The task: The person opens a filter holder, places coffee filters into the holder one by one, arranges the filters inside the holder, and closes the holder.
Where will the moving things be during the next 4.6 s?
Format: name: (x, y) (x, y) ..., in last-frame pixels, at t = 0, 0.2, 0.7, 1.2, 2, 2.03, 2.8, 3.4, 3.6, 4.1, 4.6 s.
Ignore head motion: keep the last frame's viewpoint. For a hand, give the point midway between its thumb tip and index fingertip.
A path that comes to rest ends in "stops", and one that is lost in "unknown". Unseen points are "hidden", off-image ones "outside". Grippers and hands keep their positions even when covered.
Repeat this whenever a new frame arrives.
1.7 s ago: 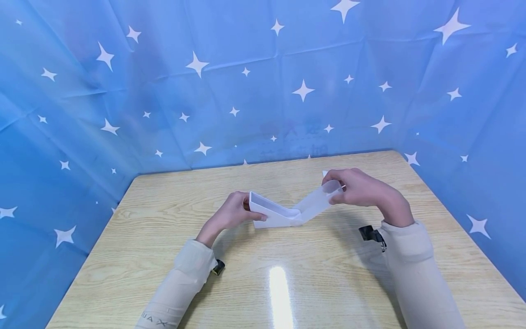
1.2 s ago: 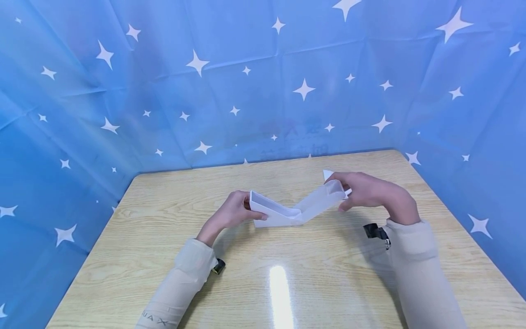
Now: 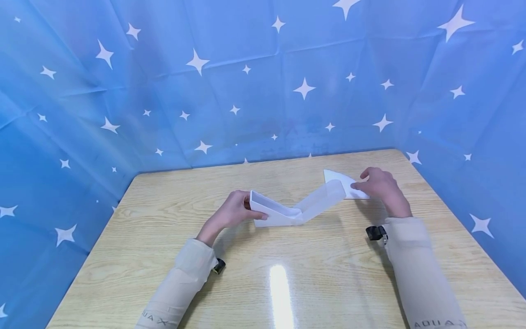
white fan-shaped coffee filter: (345, 185) (344, 185) (342, 185) (343, 185) (344, 185) (345, 185) (348, 181) (349, 171) (349, 167) (345, 158) (341, 154)
right hand: (365, 181) (364, 183) (365, 189) (366, 189) (368, 187) (369, 187) (374, 185) (376, 177) (377, 172) (373, 163) (369, 160)

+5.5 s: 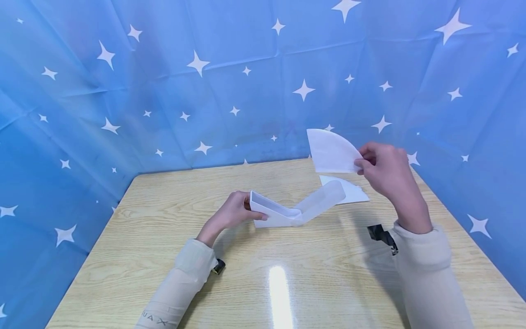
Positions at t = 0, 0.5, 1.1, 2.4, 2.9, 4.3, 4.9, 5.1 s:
white fan-shaped coffee filter: (331, 153) (322, 155) (319, 156) (295, 172) (290, 174) (274, 186) (272, 188) (271, 189)
right hand: (362, 161) (353, 162) (349, 164) (324, 173) (318, 176) (303, 185) (300, 188) (299, 189)

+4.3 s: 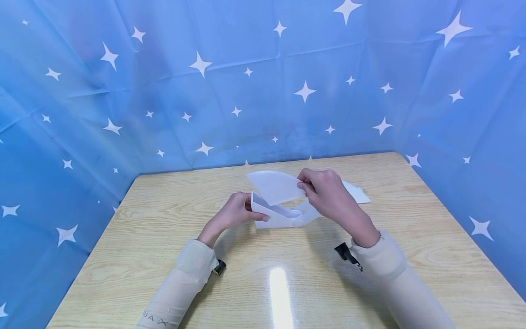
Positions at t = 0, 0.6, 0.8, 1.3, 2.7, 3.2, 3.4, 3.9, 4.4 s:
white fan-shaped coffee filter: (275, 186) (273, 189) (272, 190) (270, 192) (272, 197) (272, 198) stops
right hand: (304, 186) (301, 188) (301, 189) (298, 193) (297, 199) stops

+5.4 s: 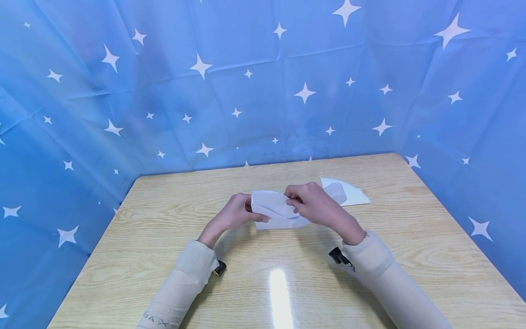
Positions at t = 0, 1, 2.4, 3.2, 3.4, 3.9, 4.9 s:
right hand: (294, 204) (294, 207) (293, 211) (294, 213) (294, 214) (293, 215) (289, 215)

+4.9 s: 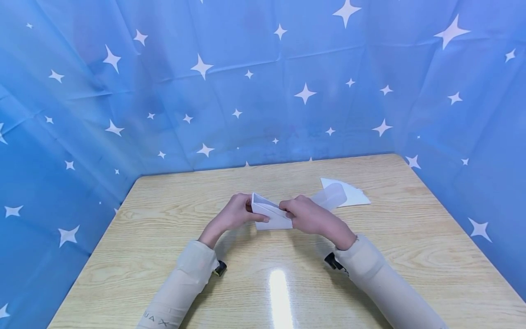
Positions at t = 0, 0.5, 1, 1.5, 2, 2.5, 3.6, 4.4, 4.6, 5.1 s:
right hand: (290, 215) (290, 216) (289, 215) (294, 208) (307, 192) (321, 182) (345, 173) (352, 180) (354, 184) (361, 190)

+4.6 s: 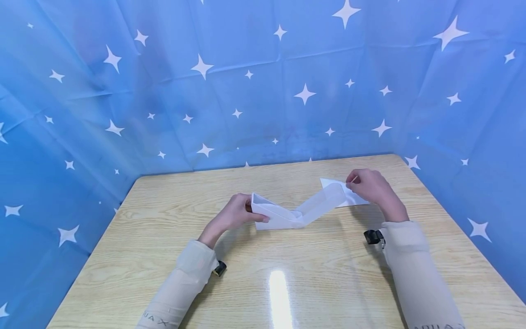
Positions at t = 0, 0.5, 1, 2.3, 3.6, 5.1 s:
white fan-shaped coffee filter: (346, 193) (345, 193) (343, 195) (345, 190) (343, 189) (340, 174)
right hand: (353, 184) (361, 190) (363, 194) (366, 192) (368, 187) (366, 171)

